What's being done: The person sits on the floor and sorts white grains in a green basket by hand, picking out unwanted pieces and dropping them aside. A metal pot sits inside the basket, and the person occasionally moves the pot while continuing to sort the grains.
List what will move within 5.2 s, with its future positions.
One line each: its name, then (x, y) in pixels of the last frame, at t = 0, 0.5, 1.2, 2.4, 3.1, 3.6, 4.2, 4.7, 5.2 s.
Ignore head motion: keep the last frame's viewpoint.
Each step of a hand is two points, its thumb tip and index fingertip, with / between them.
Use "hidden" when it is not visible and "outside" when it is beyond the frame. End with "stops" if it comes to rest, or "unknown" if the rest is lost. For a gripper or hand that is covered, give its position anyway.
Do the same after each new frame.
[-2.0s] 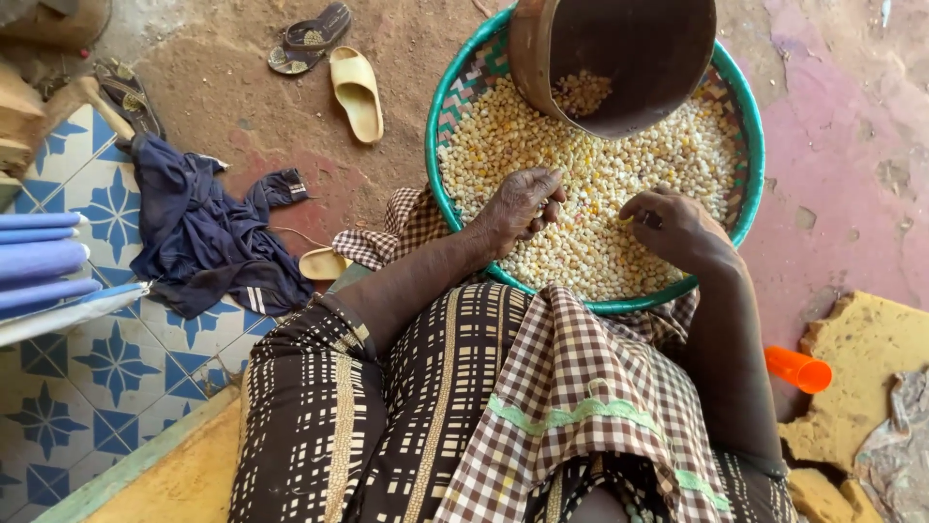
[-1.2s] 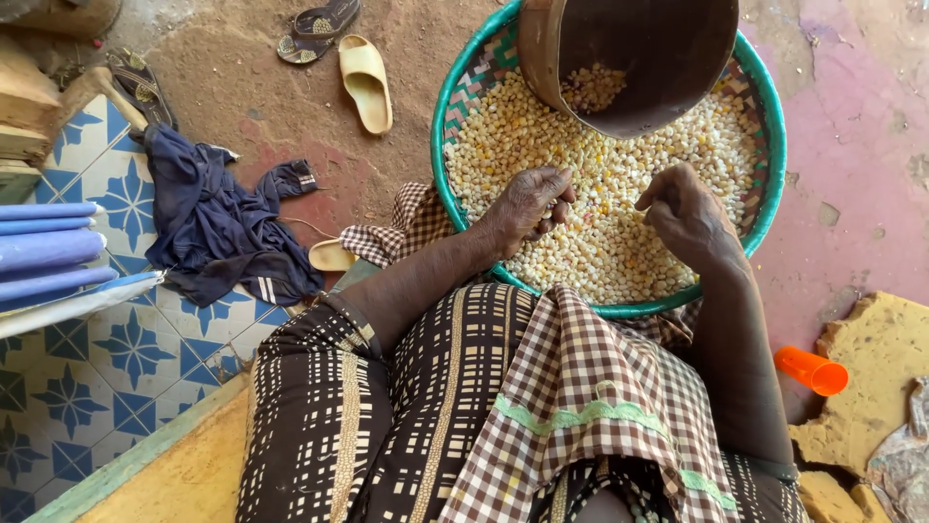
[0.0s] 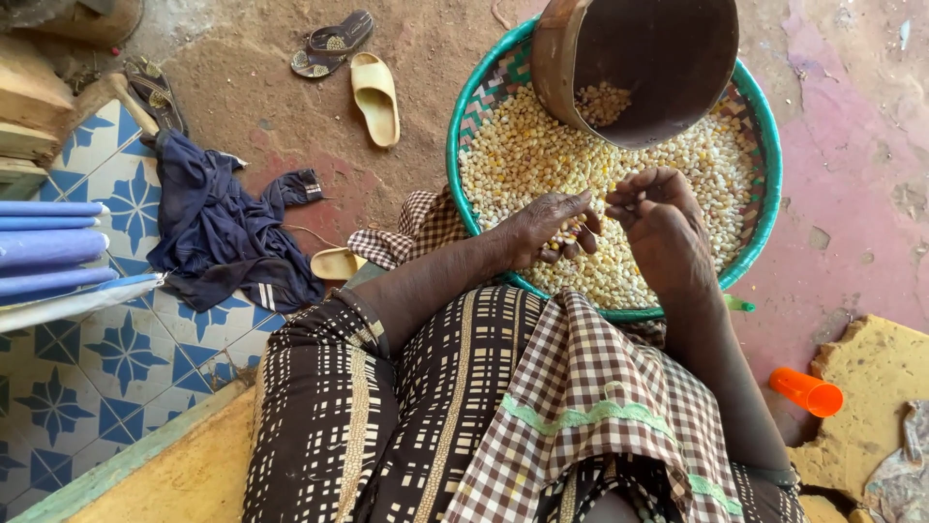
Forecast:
handful of corn kernels: (569, 231) (553, 210) stops
left hand: (586, 191)/(595, 225) (562, 164)/(573, 193) (563, 166)/(575, 195) stops
right hand: (645, 206)/(641, 179) (612, 215)/(609, 206) (591, 239)/(585, 232) (582, 229)/(582, 222) (816, 205)/(821, 162) (596, 229)/(601, 224) (647, 204)/(648, 196) (636, 180)/(628, 178) (611, 207)/(609, 198)

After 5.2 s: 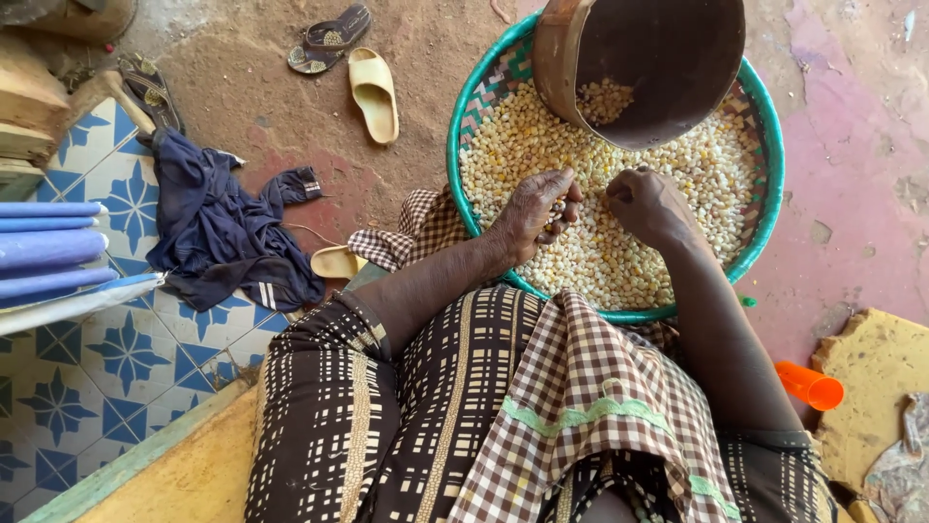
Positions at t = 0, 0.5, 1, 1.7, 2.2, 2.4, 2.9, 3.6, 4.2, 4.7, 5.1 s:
handful of corn kernels: (555, 215) (556, 213) (557, 212) (557, 208) (553, 208) (552, 209) (554, 208) (555, 209) (554, 210) (567, 216) (592, 205)
left hand: (568, 169)/(576, 197) (567, 169)/(576, 196) (568, 167)/(576, 194) (566, 166)/(576, 192) (565, 164)/(574, 191) (564, 164)/(573, 191) (565, 164)/(575, 191) (566, 166)/(574, 192) (566, 167)/(576, 193) (581, 168)/(597, 203) (584, 171)/(592, 191)
right hand: (612, 206)/(611, 196) (654, 171)/(640, 164) (603, 178)/(603, 164) (614, 179)/(611, 162) (586, 185)/(588, 174) (592, 187)/(590, 179) (593, 200)/(591, 190) (583, 203)/(586, 192) (592, 199)/(596, 186) (619, 202)/(576, 188) (608, 197)/(596, 206)

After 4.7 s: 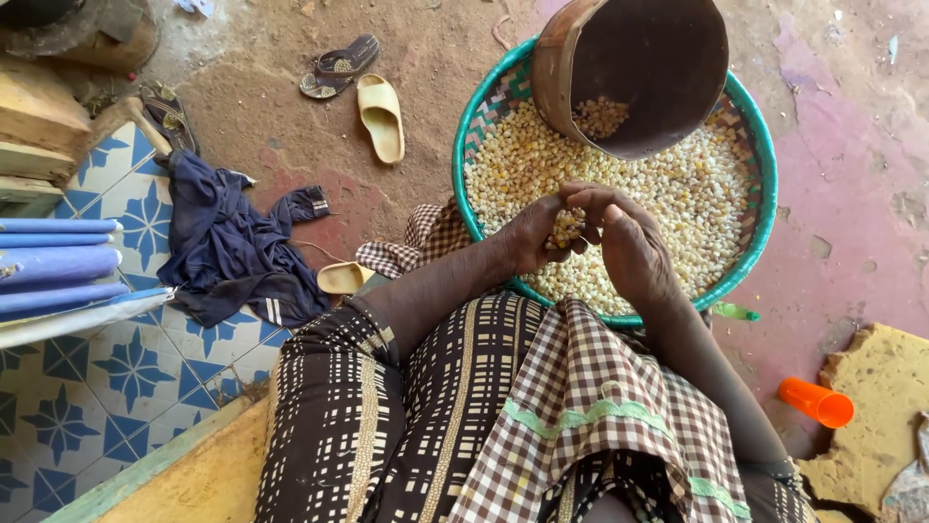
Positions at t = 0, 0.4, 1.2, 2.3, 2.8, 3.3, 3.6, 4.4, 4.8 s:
handful of corn kernels: (568, 227) (591, 216) (646, 191) hidden hidden hidden hidden hidden hidden
left hand: (580, 180)/(596, 214) (582, 183)/(590, 202) (564, 176)/(581, 174) (580, 221)/(579, 225) (576, 223)/(573, 227) (572, 220)/(574, 218) (590, 219)/(580, 211) (593, 229)/(587, 232) (588, 230)/(590, 233)
right hand: (614, 210)/(574, 198) (606, 207)/(594, 215) (677, 170)/(657, 164) (594, 216)/(602, 213) (592, 217)/(604, 213) (652, 197)/(655, 183) (643, 228)/(644, 220) (641, 257)/(639, 248) (675, 223)/(663, 215)

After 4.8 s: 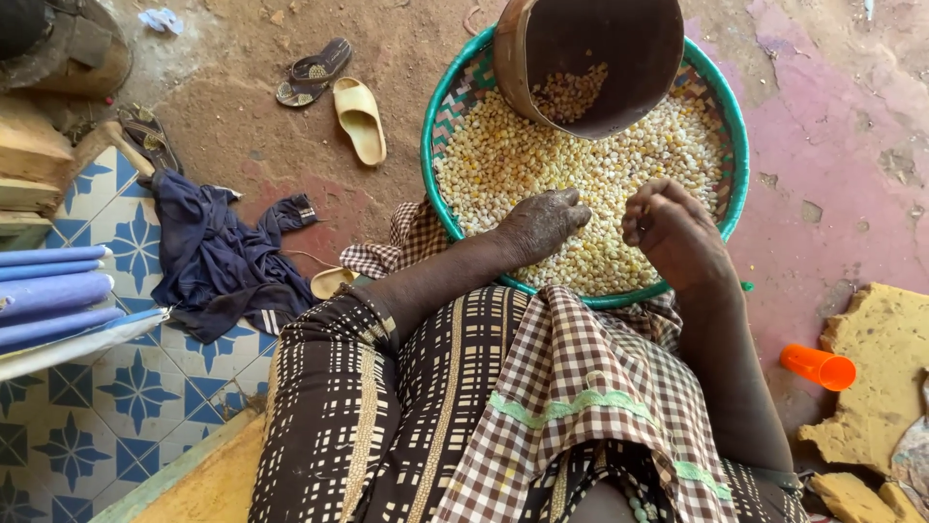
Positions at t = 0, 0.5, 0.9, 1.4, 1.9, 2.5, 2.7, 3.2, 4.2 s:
left hand: (570, 224)/(573, 227) (577, 224)/(572, 221) (591, 208)/(600, 237) (555, 165)/(566, 192) (555, 165)/(568, 186) (569, 173)/(578, 196) (571, 171)/(579, 195) (562, 167)/(571, 189) (549, 157)/(559, 182)
right hand: (651, 209)/(639, 202) (605, 233)/(607, 227) (632, 211)/(599, 192) (590, 203)/(579, 201) (581, 203)/(580, 202) (577, 197)/(587, 192) (600, 185)/(605, 181) (635, 203)/(666, 200) (644, 155)/(638, 149)

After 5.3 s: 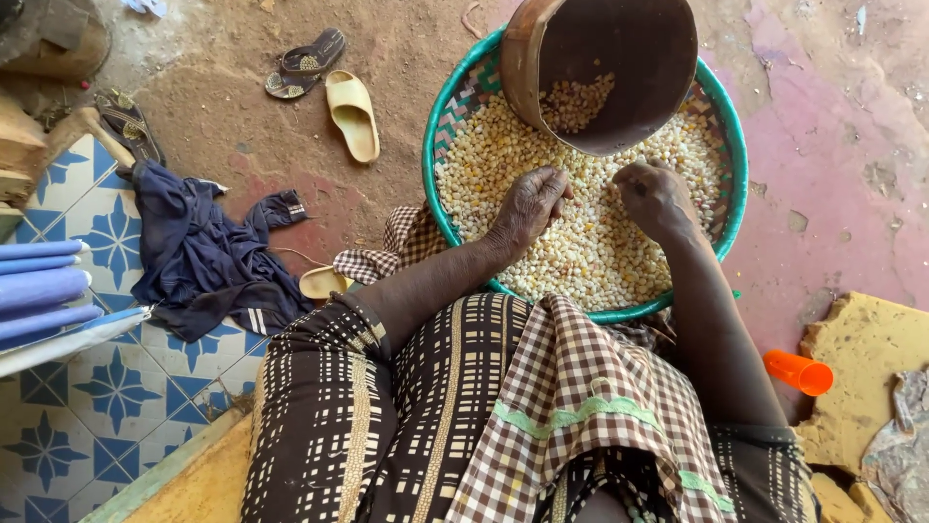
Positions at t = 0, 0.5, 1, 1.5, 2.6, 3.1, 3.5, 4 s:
right hand: (624, 188)/(616, 179) (610, 188)/(611, 176) (610, 180)/(616, 174) (591, 208)/(590, 196) (613, 220)/(607, 210) (614, 223)/(607, 213) (613, 223)/(608, 213) (620, 201)/(622, 203)

